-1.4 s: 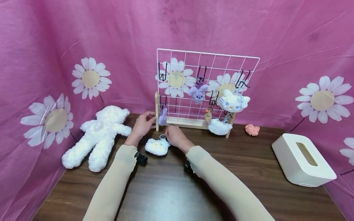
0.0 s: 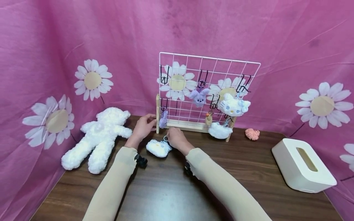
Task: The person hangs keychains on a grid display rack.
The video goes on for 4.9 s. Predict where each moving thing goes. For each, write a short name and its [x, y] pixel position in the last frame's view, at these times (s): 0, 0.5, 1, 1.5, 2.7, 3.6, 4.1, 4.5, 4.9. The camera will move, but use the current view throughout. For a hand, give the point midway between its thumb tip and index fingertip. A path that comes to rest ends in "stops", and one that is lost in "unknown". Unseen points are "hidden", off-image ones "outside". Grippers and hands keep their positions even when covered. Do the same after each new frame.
white plush cat-head keychain: [159, 148] [159, 148] [156, 151] [158, 147] [162, 126] [162, 107] [162, 101] [161, 101] [161, 99]
right hand: [172, 138] [168, 136] [168, 135] [166, 132] [168, 112] [165, 85] [168, 80] stops

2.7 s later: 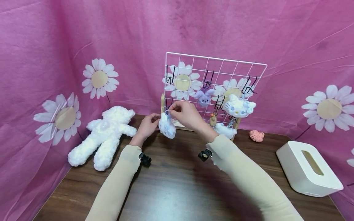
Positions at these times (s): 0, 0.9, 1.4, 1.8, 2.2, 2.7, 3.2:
white plush cat-head keychain: [167, 126] [167, 107] [168, 101] [167, 100] [166, 99] stops
right hand: [173, 112] [171, 85] [174, 80] [174, 80] [175, 79] stops

